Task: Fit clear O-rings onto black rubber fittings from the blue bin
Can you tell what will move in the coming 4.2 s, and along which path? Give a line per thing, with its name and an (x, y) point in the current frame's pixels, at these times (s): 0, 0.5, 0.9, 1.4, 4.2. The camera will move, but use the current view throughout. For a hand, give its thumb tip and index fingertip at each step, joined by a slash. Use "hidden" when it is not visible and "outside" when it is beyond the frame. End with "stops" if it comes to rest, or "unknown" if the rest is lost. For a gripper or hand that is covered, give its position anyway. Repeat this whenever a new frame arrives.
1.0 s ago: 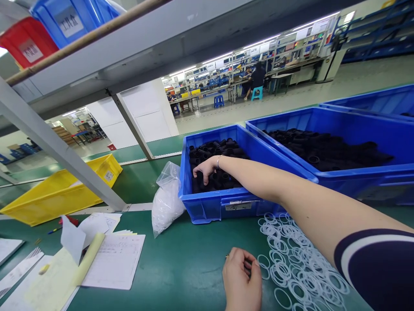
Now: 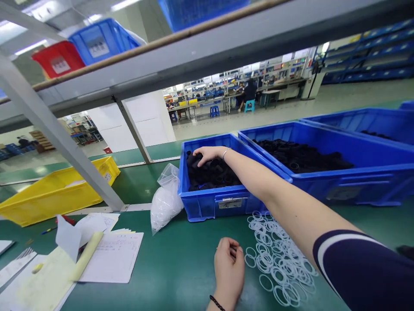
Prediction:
handful of black rubber fittings: (195, 160) (220, 223) (219, 231) (222, 233) (239, 225)
left hand: (239, 247)/(240, 244) (238, 244)/(197, 229) (230, 243)/(206, 220) (227, 244)/(209, 218) unknown
right hand: (200, 166)/(195, 159) (228, 241)/(216, 219) (225, 244)/(213, 232) (235, 250)/(220, 229) (270, 285)/(265, 281)

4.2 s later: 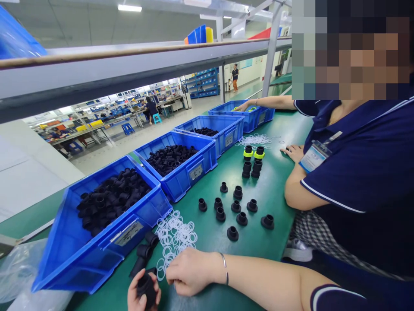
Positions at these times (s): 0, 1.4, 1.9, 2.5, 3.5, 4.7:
black rubber fitting: hidden (162, 287) (161, 287) (163, 287) (171, 295) (163, 291)
clear O-ring: hidden (167, 275) (165, 277) (163, 275) (172, 284) (159, 283)
right hand: (174, 281)/(171, 280) (172, 273)/(167, 275) (170, 280)/(165, 273) (161, 276)/(166, 271) (163, 271)/(165, 274) (166, 293)/(160, 287)

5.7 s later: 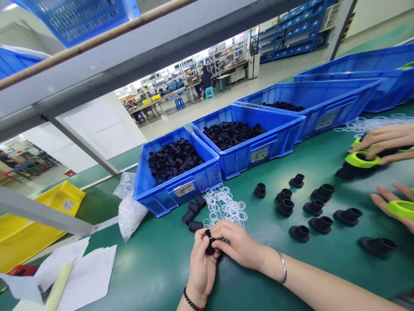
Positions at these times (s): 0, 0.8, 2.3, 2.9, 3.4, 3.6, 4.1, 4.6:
black rubber fitting: (210, 242) (208, 236) (219, 226) hidden hidden hidden hidden hidden
black rubber fitting: (195, 226) (195, 226) (195, 226) (196, 228) (199, 229) (203, 233) (204, 232) (209, 239)
clear O-ring: (208, 235) (207, 232) (220, 222) hidden hidden hidden hidden hidden
clear O-ring: hidden hidden hidden hidden hidden hidden (221, 222) (215, 233)
left hand: (207, 233)/(210, 231) (206, 234)/(203, 222) (218, 242)/(202, 220) (202, 229)/(195, 218) (203, 233)/(195, 216) (207, 234)/(200, 219) (206, 229)/(202, 220) (215, 236)/(209, 226)
right hand: (214, 238)/(213, 240) (217, 234)/(211, 233) (218, 226)/(214, 217) (220, 228)/(220, 228) (220, 222)/(220, 224) (221, 222)/(220, 224) (221, 218)/(220, 222) (216, 226)/(215, 230)

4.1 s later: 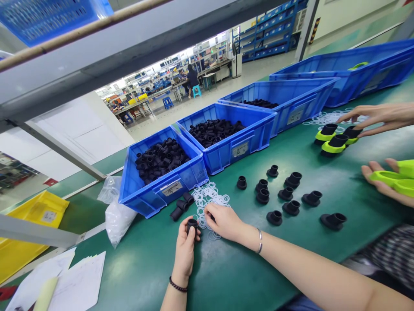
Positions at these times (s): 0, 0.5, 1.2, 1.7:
black rubber fitting: (192, 227) (197, 233) (200, 239) (202, 244)
clear O-ring: (208, 216) (202, 227) (203, 233) (206, 238)
left hand: (193, 224)/(191, 216) (202, 230)/(197, 221) (206, 235)/(202, 231) (208, 243)/(201, 232)
right hand: (207, 212)/(207, 216) (203, 220)/(202, 224) (202, 223)/(200, 228) (200, 225)/(200, 228)

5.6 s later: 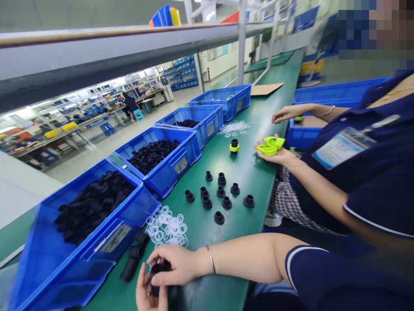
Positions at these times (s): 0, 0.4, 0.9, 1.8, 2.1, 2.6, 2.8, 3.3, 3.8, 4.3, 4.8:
black rubber fitting: hidden hidden hidden (157, 285) (162, 289) (160, 291) (160, 286) (161, 275) (220, 172) (219, 174) (202, 190)
black rubber fitting: (158, 275) (161, 275) (159, 290) (144, 298) (148, 298) (155, 302) (134, 307) (144, 285) (220, 169) (220, 171) (202, 187)
clear O-ring: hidden (160, 270) (158, 287) (138, 299) (143, 298) (141, 293) (141, 291) (140, 287) hidden hidden hidden
right hand: (151, 290)/(146, 264) (150, 291)/(150, 270) outside/(146, 284) outside/(143, 280) (160, 309)/(142, 289) (161, 303)/(143, 304) outside (159, 288)/(147, 288) (218, 166)/(216, 163) (220, 172)/(218, 169) (204, 188)/(198, 188)

